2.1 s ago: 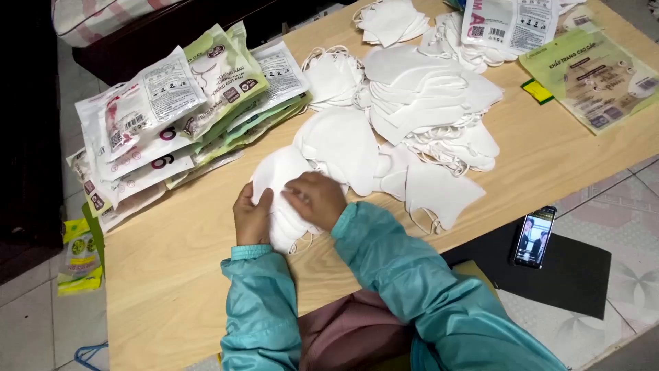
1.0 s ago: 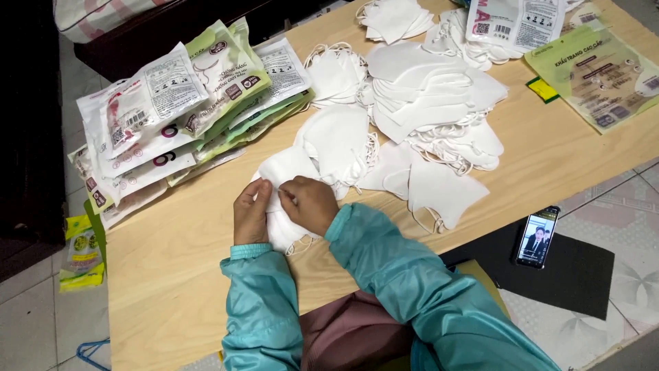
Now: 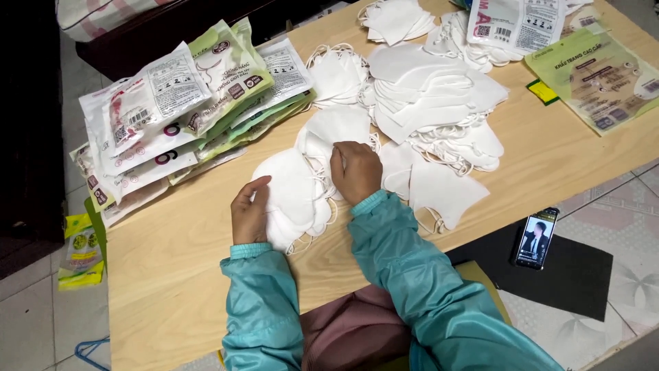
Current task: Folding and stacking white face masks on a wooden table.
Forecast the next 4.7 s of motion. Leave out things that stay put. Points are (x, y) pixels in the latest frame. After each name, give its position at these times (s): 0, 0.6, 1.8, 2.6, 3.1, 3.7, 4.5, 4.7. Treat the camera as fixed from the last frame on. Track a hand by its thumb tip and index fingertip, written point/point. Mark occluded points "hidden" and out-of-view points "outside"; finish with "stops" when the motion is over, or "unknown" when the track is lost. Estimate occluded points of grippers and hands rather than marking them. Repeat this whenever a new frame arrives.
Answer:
white face mask: (334, 137) (278, 181) hidden hidden hidden hidden hidden hidden
white face mask: hidden hidden hidden (336, 136) (335, 132) (277, 175) (270, 175) (268, 168)
left hand: (262, 186)/(264, 177) (262, 184)/(262, 182) (258, 182)/(260, 180) (266, 190)/(258, 176) (267, 188)/(263, 179) (261, 176)/(265, 177) (254, 184)/(247, 182) (252, 181)/(250, 177)
right hand: (336, 150)/(334, 147) (284, 193)/(286, 185) (290, 191)/(284, 187) (338, 167)/(340, 150) (339, 159)/(340, 153) (280, 199)/(278, 196) (340, 162)/(341, 154) (343, 150)/(343, 149)

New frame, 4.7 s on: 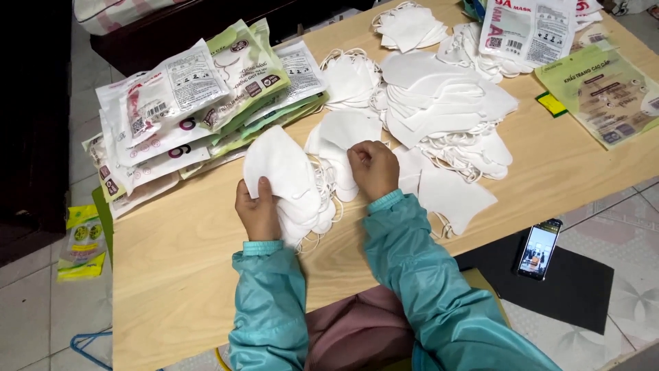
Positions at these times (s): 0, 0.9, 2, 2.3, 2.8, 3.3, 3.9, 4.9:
white face mask: (348, 137) (287, 175) hidden hidden hidden hidden hidden hidden
white face mask: hidden (343, 135) (311, 154) (288, 174) (291, 181) hidden hidden hidden
white face mask: hidden hidden hidden hidden (343, 139) (343, 139) (343, 140) (284, 183)
left hand: (262, 179)/(260, 175) (258, 182)/(260, 182) (272, 181)/(275, 175) (273, 181)/(270, 177) (272, 187)/(267, 173) (263, 190)/(256, 176) (257, 188)/(251, 175) (271, 181)/(263, 176)
right hand: (352, 153)/(353, 152) (333, 163)/(335, 153) (323, 169)/(316, 159) (288, 210)/(287, 188) (337, 180)/(338, 153) (339, 196)/(334, 154) (346, 192)/(337, 158) (306, 194)/(303, 181)

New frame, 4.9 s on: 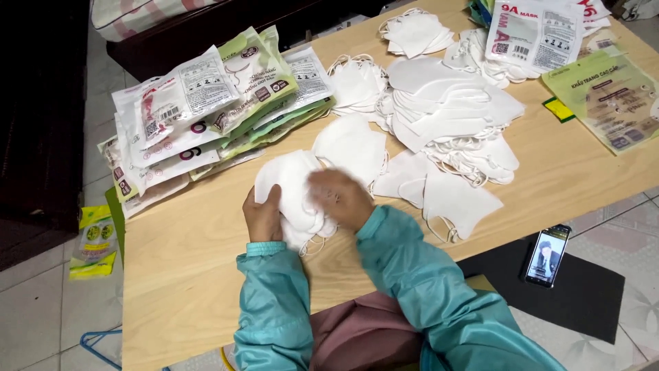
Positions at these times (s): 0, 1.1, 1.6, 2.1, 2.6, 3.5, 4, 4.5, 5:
stack of white face masks: (295, 200) (305, 199) (305, 196) (305, 198) (308, 198) (309, 195) (308, 194) (304, 192) (311, 197)
white face mask: (350, 147) (329, 159) (302, 186) (301, 188) (303, 187) hidden hidden hidden hidden
white face mask with small dark label: hidden hidden (343, 138) (338, 143) (359, 135) (303, 181) (303, 183) (295, 178) hidden
white face mask: hidden hidden hidden hidden hidden (360, 130) (358, 136) (348, 125) (308, 169)
left hand: (278, 184)/(270, 179) (265, 175)/(277, 178) (276, 183)/(274, 179) (277, 185)/(272, 178) (277, 184)/(268, 169) (272, 180)/(274, 178) (271, 180)/(273, 185) (262, 182)/(257, 172) (267, 174)/(274, 165)
right hand: (311, 196)/(309, 184) (337, 131)/(339, 131) (324, 146)/(323, 140) (344, 157)/(361, 122) (380, 135)/(385, 116) (326, 157)/(327, 151) (378, 142)/(386, 132) (371, 126)/(375, 123) (333, 159)/(336, 155)

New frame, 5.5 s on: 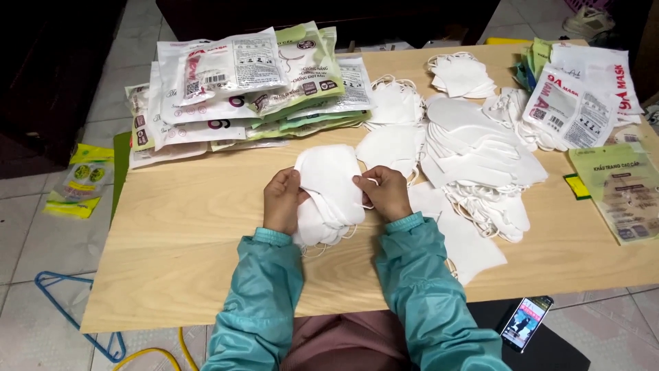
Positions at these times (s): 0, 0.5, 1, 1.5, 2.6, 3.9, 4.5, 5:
stack of white face masks: (326, 202) (323, 204) (321, 198) (321, 194) (316, 192) (319, 197) stops
white face mask: hidden (339, 172) (320, 180) (317, 178) hidden hidden hidden hidden
white face mask: hidden hidden (390, 148) (385, 155) (309, 178) hidden hidden hidden
white face mask: hidden hidden hidden hidden (387, 155) (316, 187) hidden hidden
white face mask: hidden hidden hidden hidden hidden (384, 155) (382, 138) (372, 147)
left hand: (294, 174)/(299, 168) (297, 177)/(293, 162) (302, 175)/(301, 166) (301, 175)/(287, 157) (290, 173)/(284, 162) (294, 175)/(293, 179) (299, 178)/(294, 173) (293, 175)/(278, 149)
right hand: (357, 180)/(361, 180) (371, 162)/(370, 162) (348, 174)/(347, 172) (391, 171)/(421, 144) (387, 171)/(417, 149) (388, 169)/(415, 152) (395, 154)/(398, 154) (385, 170)/(381, 148)

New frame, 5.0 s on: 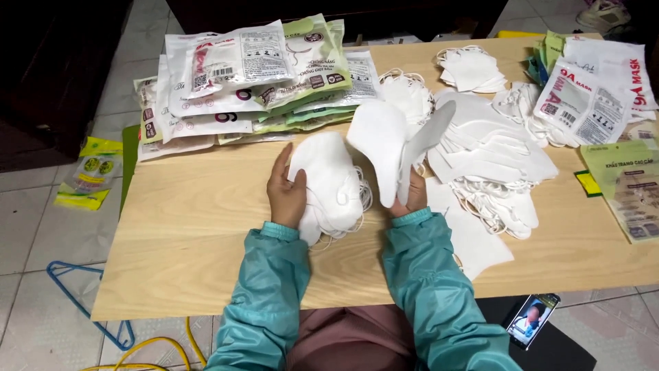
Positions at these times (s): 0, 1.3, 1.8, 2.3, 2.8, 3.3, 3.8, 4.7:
white face mask: (379, 142) (332, 171) (351, 153) (324, 166) (322, 166) hidden hidden hidden
white face mask: hidden (400, 147) (400, 147) (400, 147) (393, 151) (393, 135) (328, 171) hidden
left hand: (299, 170)/(284, 143) (315, 174)/(319, 166) (304, 161)/(313, 161) (307, 165)/(307, 165) (302, 167)/(301, 169) (297, 169)/(292, 161) (291, 166)/(293, 154) (243, 174)/(241, 149)
right hand: (392, 165)/(388, 143) (352, 166)/(358, 160) (377, 154)/(378, 155) (399, 160)/(418, 152) (401, 166)/(407, 159) (406, 150)/(410, 136) (351, 168)/(352, 158) (305, 221)/(303, 195)

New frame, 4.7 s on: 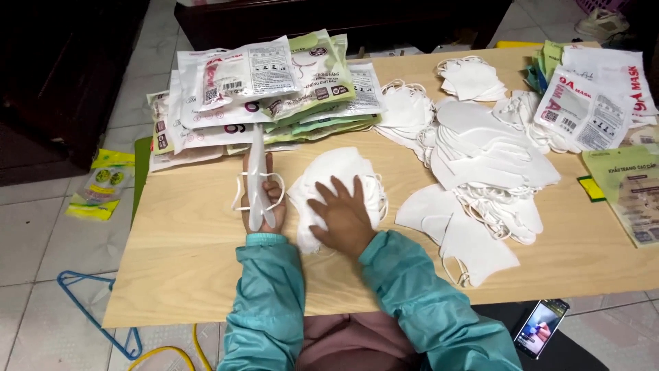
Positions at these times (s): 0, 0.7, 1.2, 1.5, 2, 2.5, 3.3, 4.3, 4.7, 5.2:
stack of white face masks: (338, 191) (399, 162) stops
thin bundle of white face masks: (256, 183) (277, 174) (288, 177) (303, 185) (315, 185) (296, 180) (325, 194) (292, 181) (327, 197) (324, 191)
white face mask: hidden (339, 181) (351, 171) (361, 166) (318, 178) (296, 177) hidden hidden hidden hidden
white face mask: hidden hidden hidden (356, 194) (356, 194) (351, 185) (336, 181) (292, 176) hidden hidden
white face mask: hidden hidden hidden hidden hidden hidden hidden (351, 199) (332, 185) (324, 187)
left hand: (251, 183)/(248, 159) (272, 179)/(255, 159) (279, 176)/(271, 159) (285, 181)/(289, 166) (307, 174)/(311, 171) (277, 171)/(272, 165) (322, 178)/(320, 170) (274, 177)/(273, 163) (316, 178)/(317, 171) (303, 181)/(308, 166)
right hand: (311, 228)/(308, 202) (317, 230)/(315, 213) (355, 189)/(354, 174) (371, 173)/(368, 170) (320, 202)/(320, 190) (346, 202)/(350, 189) (333, 189)/(333, 180) (348, 187)/(347, 176) (332, 189)/(332, 180) (396, 173)/(397, 167)

